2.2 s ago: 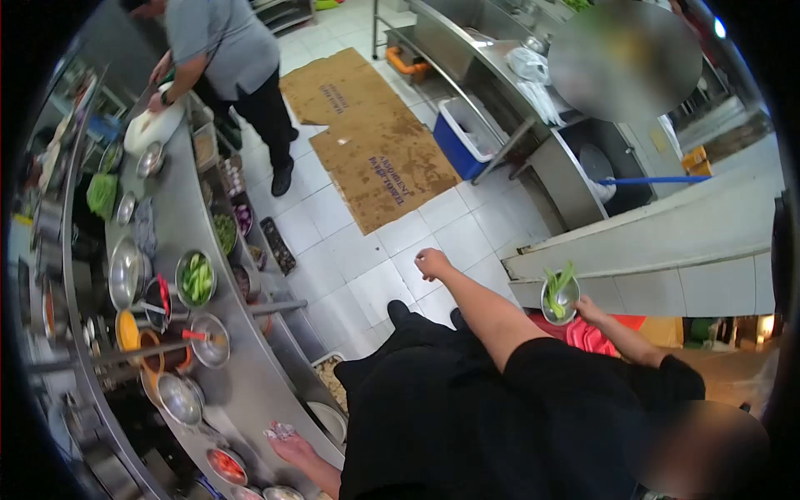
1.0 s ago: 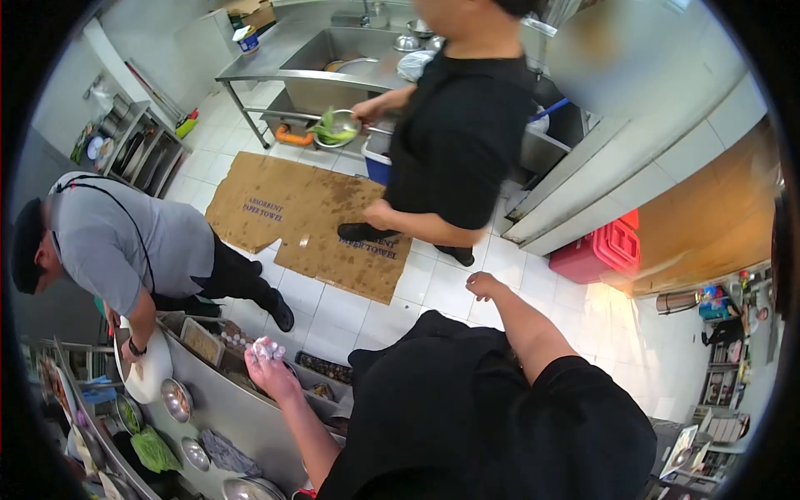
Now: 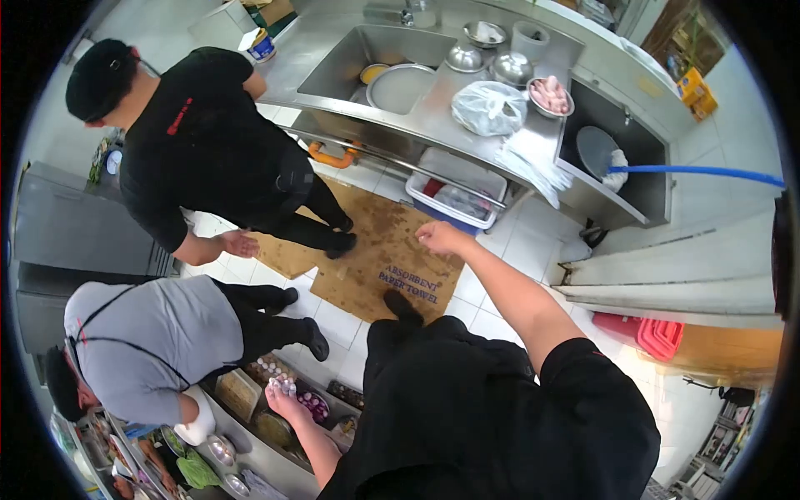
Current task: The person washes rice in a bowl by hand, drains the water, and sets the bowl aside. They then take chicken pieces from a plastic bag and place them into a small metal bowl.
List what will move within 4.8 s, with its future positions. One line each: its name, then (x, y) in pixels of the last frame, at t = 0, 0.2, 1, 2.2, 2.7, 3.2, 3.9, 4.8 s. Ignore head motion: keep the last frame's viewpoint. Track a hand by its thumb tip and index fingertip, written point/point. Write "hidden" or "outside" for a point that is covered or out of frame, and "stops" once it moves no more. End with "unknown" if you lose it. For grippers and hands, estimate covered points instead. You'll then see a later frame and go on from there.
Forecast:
left hand: (274, 380)/(273, 376) (249, 316)/(249, 312) (323, 77)/(328, 83) (379, 92)/(390, 94) (386, 85)/(393, 86) (398, 92)/(402, 92) (387, 110)/(389, 108) (364, 107)/(360, 107)
right hand: (421, 238)/(418, 235) (401, 216)/(399, 213) (405, 91)/(406, 94) (380, 93)/(382, 97) (376, 69)/(366, 71) (403, 96)/(400, 101) (360, 73)/(359, 76) (413, 108)/(421, 106)

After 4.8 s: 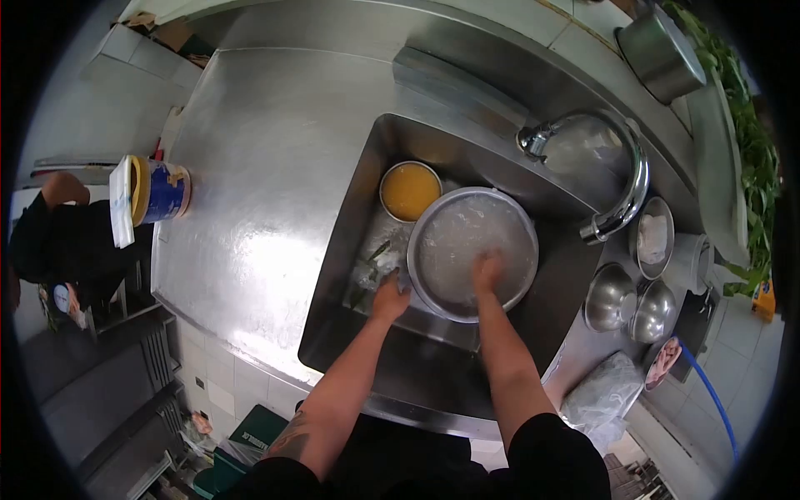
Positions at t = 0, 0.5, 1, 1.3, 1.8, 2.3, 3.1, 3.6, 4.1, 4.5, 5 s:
large steel mixing bowl: (472, 254) (470, 260) (467, 261) (466, 263) (465, 260) (473, 258) (466, 270) (465, 269) (468, 268) (466, 280) (483, 281)
left hand: (408, 288)/(397, 274) (419, 292)/(415, 291) (411, 279)/(410, 289) (407, 278)/(405, 283) (408, 263)/(402, 266) (415, 267)/(410, 273) (406, 282)/(401, 278) (410, 290)/(406, 288) (422, 295)/(415, 290) (424, 296)/(425, 306) (262, 376)/(276, 366)
right hand: (477, 258)/(489, 247) (487, 235)/(499, 208) (465, 226)/(459, 222) (407, 290)/(410, 276) (504, 243)/(490, 225) (424, 301)/(424, 288) (458, 294)/(465, 290) (465, 291)/(471, 285) (450, 276)/(457, 275) (423, 337)/(432, 323) (532, 315)/(526, 302)

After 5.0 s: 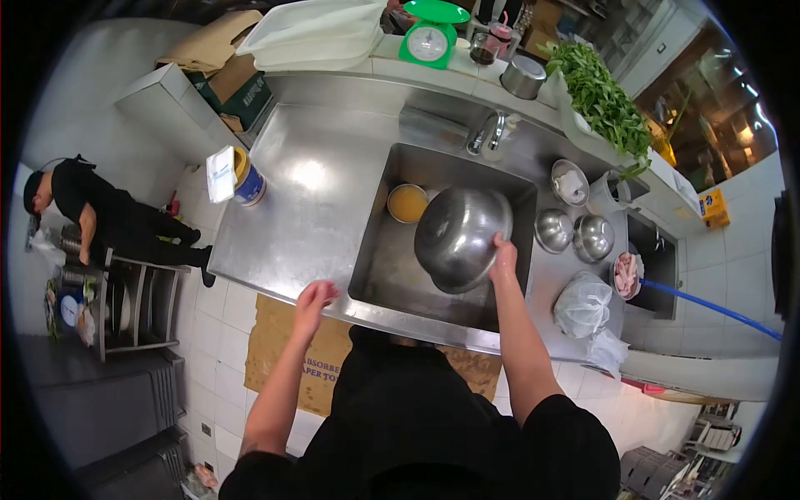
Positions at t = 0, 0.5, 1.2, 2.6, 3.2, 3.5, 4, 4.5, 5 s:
large steel mixing bowl: (462, 237) (474, 253) (416, 301) hidden hidden hidden hidden hidden hidden
left hand: (324, 284)/(333, 283) (325, 444)/(322, 445) (282, 387)/(280, 383) (286, 293)/(287, 295) (317, 282)/(319, 279) (309, 305)/(310, 302) (343, 364)/(337, 364) (558, 369)/(557, 362) (613, 336)/(625, 327)
right hand: (496, 233)/(491, 231) (532, 252)/(513, 245) (458, 304)/(461, 282) (533, 390)/(532, 391) (498, 481)/(497, 483) (505, 455)/(503, 456) (495, 456)/(494, 455) (504, 461)/(503, 459) (585, 438)/(586, 436)

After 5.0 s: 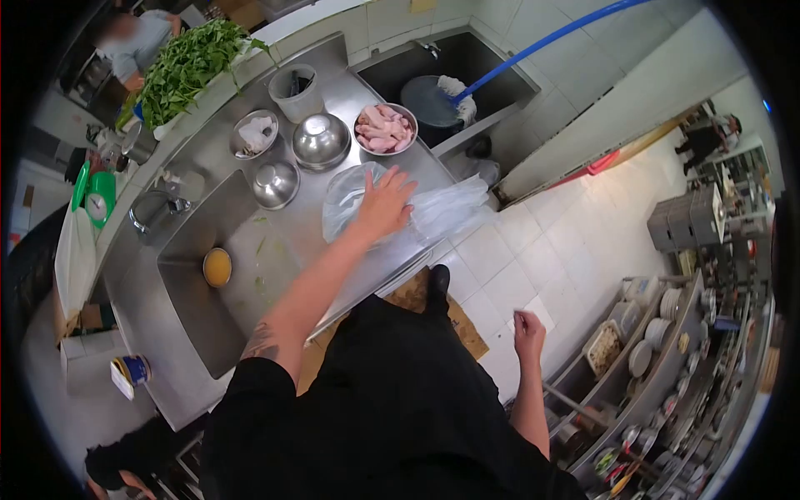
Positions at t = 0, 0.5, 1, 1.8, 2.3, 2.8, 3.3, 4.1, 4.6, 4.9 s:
stack of flat plastic bags: (450, 206) (437, 213) (362, 197) (322, 168) stops
small clear plastic bag: hidden hidden hidden hidden (367, 165) (372, 155) (387, 183) (415, 203) (384, 219) (378, 222)
left hand: (408, 207)/(413, 185) (388, 214)/(394, 196) (370, 205)/(345, 192) (319, 200)/(294, 197) (362, 177)/(354, 163) (385, 173)/(374, 172) (380, 212)/(384, 208) (380, 192)/(384, 188) (378, 222)/(375, 222) (368, 230)/(368, 222)
right hand: (518, 316)/(518, 312) (458, 216)/(443, 197) (383, 216)/(378, 186) (348, 170)/(342, 150) (365, 147)/(363, 163) (394, 154)/(392, 158) (417, 181)/(403, 178) (422, 186)/(413, 189) (414, 131)/(420, 129) (419, 141)/(422, 131)

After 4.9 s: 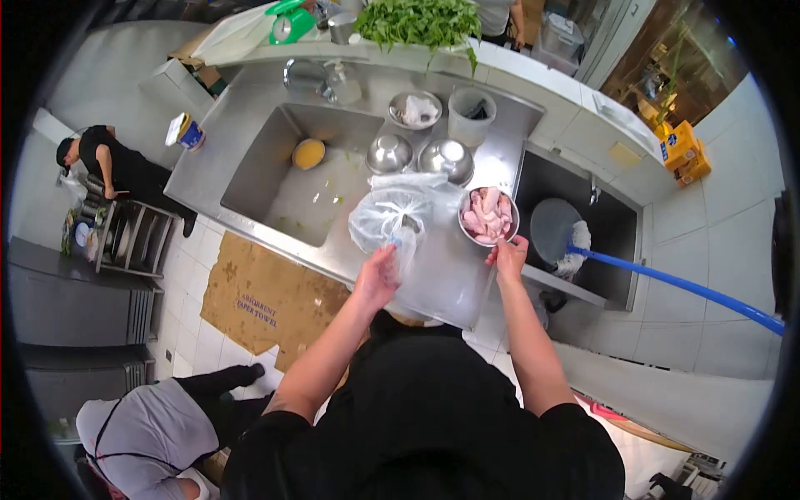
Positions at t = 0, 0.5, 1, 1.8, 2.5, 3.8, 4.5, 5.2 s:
small clear plastic bag: (400, 252) (433, 266) (438, 268) (420, 266) (431, 253) (439, 267) (439, 260) (432, 263)
small steel bowl of raw chicken: (488, 215) (487, 233) stops
raw chicken piece: hidden hidden hidden (521, 213) (481, 248) (431, 271) hidden hidden
left hand: (388, 249)/(396, 245) (425, 257)/(434, 254) (430, 285)/(436, 280) (411, 277)/(419, 271) (426, 255)/(428, 246) (422, 254)/(428, 254) (428, 244)/(432, 243) (410, 249)/(416, 248)
right hand: (498, 242)/(510, 239) (456, 265)/(466, 245) (464, 265)/(460, 265) (533, 209)/(530, 199) (486, 240)/(472, 230) (507, 239)/(505, 232) (490, 247)/(487, 242) (478, 215)/(495, 205)

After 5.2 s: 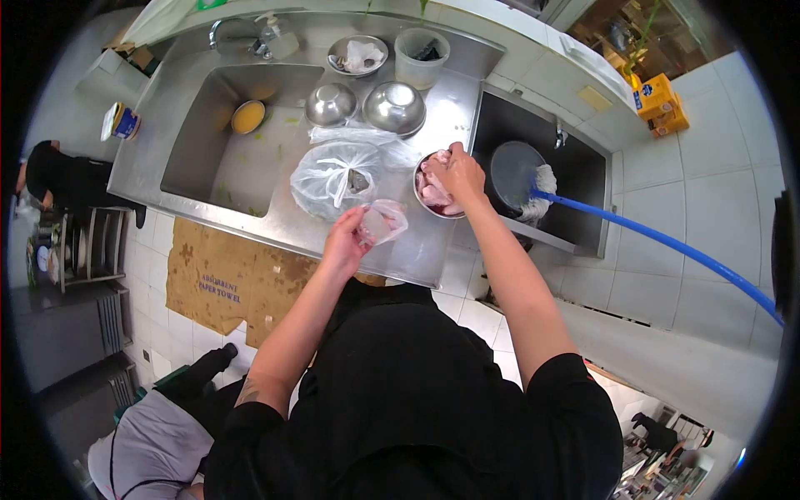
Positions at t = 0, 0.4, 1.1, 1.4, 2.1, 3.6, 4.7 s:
small clear plastic bag: (384, 222) (379, 222) (378, 219) (375, 224) (371, 220) (357, 223) (435, 113)
raw chicken piece: (441, 159) (457, 153) hidden hidden hidden hidden hidden
raw chicken piece: hidden hidden hidden hidden (442, 160) (375, 220) hidden
left hand: (358, 210)/(365, 207) (357, 207)/(364, 208) (362, 201)/(368, 199) (362, 202)/(369, 201) (350, 206)/(358, 204) (341, 205)/(349, 204) (432, 84)/(434, 88)
right hand: (433, 164)/(451, 152) (459, 156)/(461, 147) (451, 185)/(447, 180) (446, 173)/(453, 161) (436, 162)/(450, 160) (372, 207)/(367, 214) (489, 217)/(483, 211)

